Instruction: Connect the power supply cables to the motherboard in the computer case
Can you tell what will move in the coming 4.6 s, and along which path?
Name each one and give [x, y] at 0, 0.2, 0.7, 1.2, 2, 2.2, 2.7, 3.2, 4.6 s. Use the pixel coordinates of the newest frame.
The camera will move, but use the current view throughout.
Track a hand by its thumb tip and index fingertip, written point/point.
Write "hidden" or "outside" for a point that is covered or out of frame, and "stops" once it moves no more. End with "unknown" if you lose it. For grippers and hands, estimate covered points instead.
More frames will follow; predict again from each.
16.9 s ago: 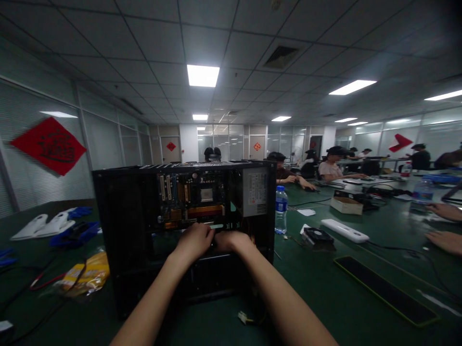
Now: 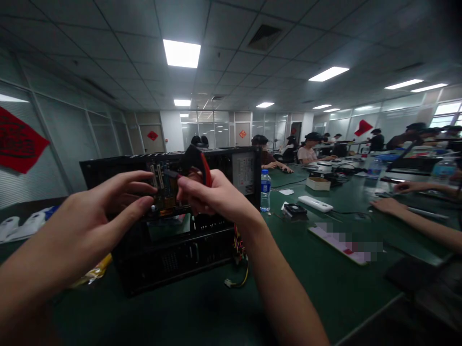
multicolored power cable bundle with black connector: [195, 168] [206, 165] [194, 171] [198, 171] [203, 174] [201, 173] [199, 172] [194, 175] [186, 182]
left hand: [156, 199]/[154, 180] [174, 189]/[174, 195] [182, 175]/[183, 183] [193, 176]/[193, 177] [199, 177]/[205, 176] [199, 176]/[205, 176] [190, 180]/[187, 170] [186, 178]/[184, 169] [186, 176]/[182, 169]
right hand: [176, 189]/[183, 205] [195, 167]/[192, 196] [201, 168]/[190, 211] [204, 163]/[202, 201] [211, 158]/[207, 184] [208, 160]/[203, 184] [186, 176]/[187, 178] [182, 179]/[179, 177] [172, 205]/[182, 216]

